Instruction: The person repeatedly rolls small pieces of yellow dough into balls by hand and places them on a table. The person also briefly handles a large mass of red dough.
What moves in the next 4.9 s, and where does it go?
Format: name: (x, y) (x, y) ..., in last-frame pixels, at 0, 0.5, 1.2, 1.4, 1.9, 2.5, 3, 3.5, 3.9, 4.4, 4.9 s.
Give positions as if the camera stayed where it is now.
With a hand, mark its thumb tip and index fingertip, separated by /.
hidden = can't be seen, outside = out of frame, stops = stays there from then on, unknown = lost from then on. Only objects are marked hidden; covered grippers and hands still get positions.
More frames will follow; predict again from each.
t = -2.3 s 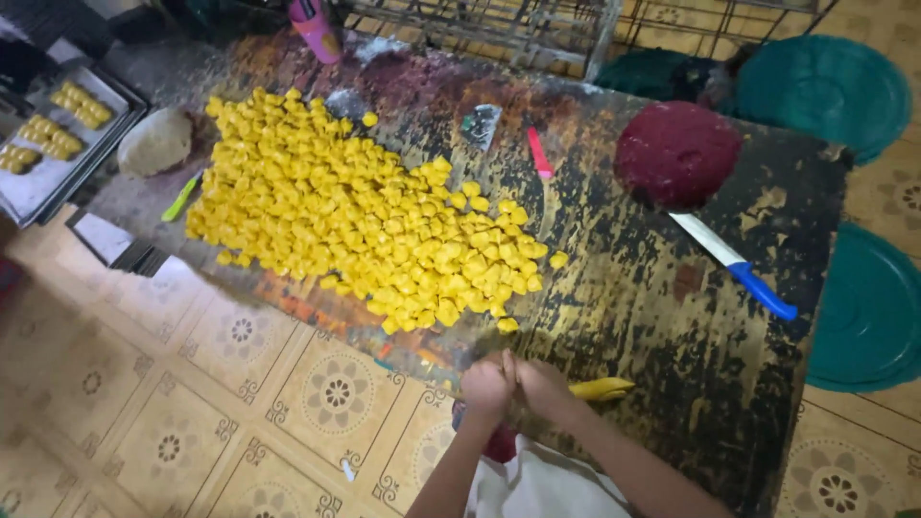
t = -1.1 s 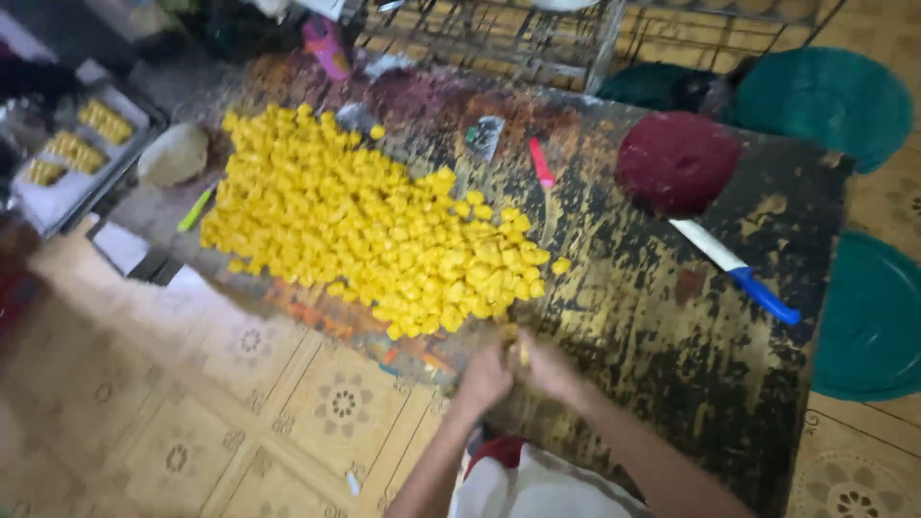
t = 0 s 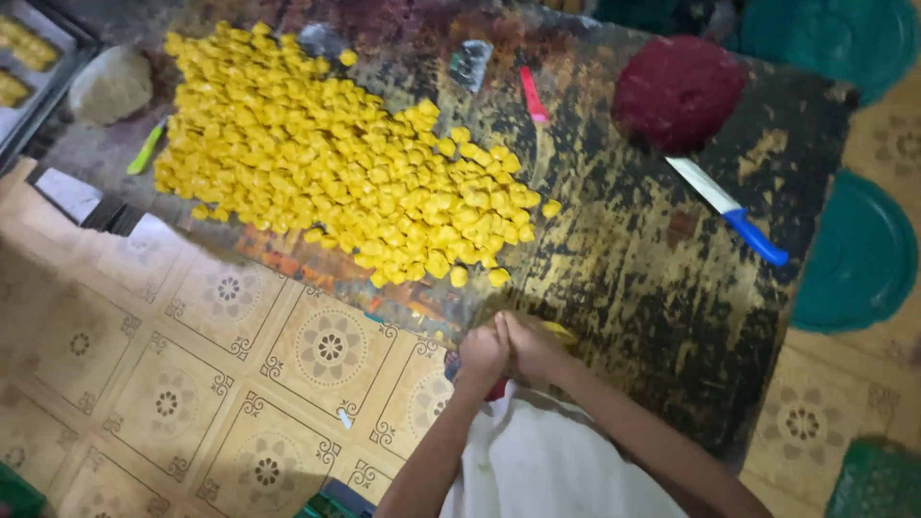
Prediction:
yellow dough strip: (550, 334) (509, 302) (490, 346) (509, 306) (492, 336) (505, 323) (508, 314) (504, 325) (499, 303) (506, 326) (517, 308)
left hand: (503, 320)/(495, 344) (486, 269)/(464, 246) (469, 264)/(460, 274) (495, 298)/(488, 283) (478, 277)/(473, 300) (508, 310)/(500, 335) (491, 299)/(480, 288) (502, 312)/(498, 337) (458, 279)/(436, 250) (498, 307)/(498, 343) (489, 299)/(467, 273)
right hand: (514, 352)/(499, 326) (501, 327)/(501, 311) (486, 351)/(483, 342) (499, 307)/(498, 292) (487, 348)/(499, 346) (500, 323)/(496, 331) (498, 318)/(503, 285) (507, 345)/(514, 343) (486, 326)/(485, 305) (498, 324)/(511, 335) (499, 312)/(499, 306)

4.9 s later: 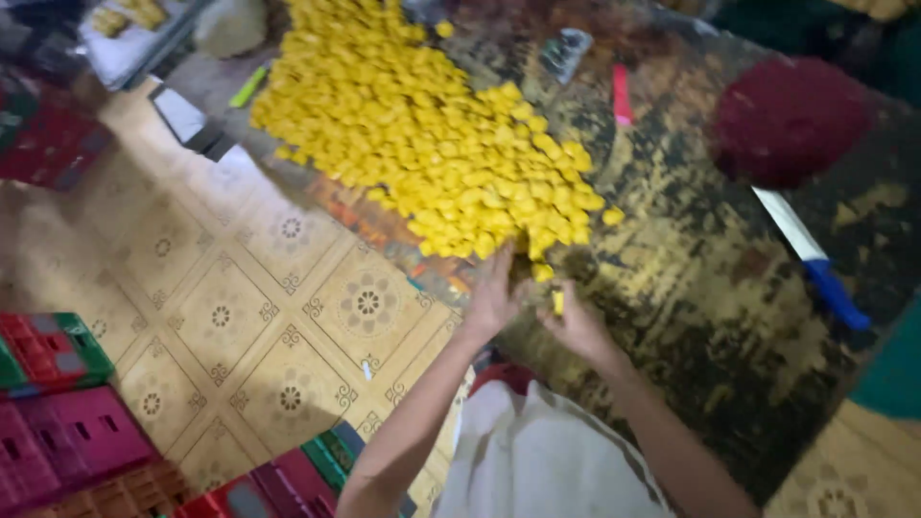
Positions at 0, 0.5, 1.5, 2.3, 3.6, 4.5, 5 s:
large red dough mass: (792, 121) (792, 121) (792, 121) (786, 117) (762, 122) (667, 312) (668, 302)
handful of yellow dough balls: (573, 230) (573, 230) (573, 230) (573, 230) (573, 230) (573, 230) (566, 211)
left hand: (532, 287)/(516, 257) (558, 332)/(564, 323) (610, 131)/(628, 106) (753, 54)/(764, 29) (776, 34)/(786, 32) (630, 221)/(638, 201) (541, 222)/(545, 210)
right hand: (539, 302)/(540, 296) (573, 331)/(557, 311) (621, 272)/(660, 269) (838, 28)/(882, 28) (792, 48)/(801, 43) (717, 253)/(751, 248) (584, 189)/(610, 191)

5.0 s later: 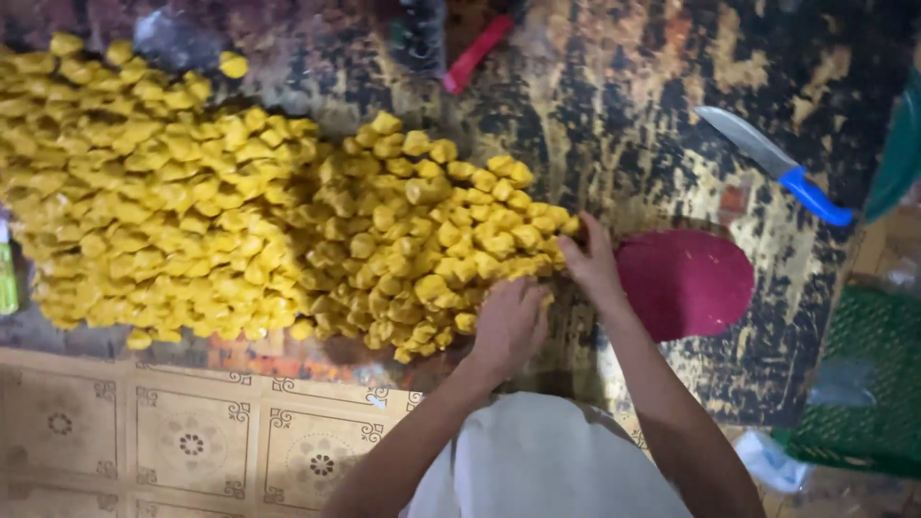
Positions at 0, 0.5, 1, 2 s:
handful of yellow dough balls: (544, 256) (514, 229) (425, 183) hidden
left hand: (542, 309)/(540, 294) (512, 212)/(498, 196) (410, 179)/(361, 133) (538, 302)/(540, 264)
right hand: (560, 238)/(581, 216) (514, 230)/(518, 215) (482, 192)/(488, 166) (656, 250)/(651, 222)

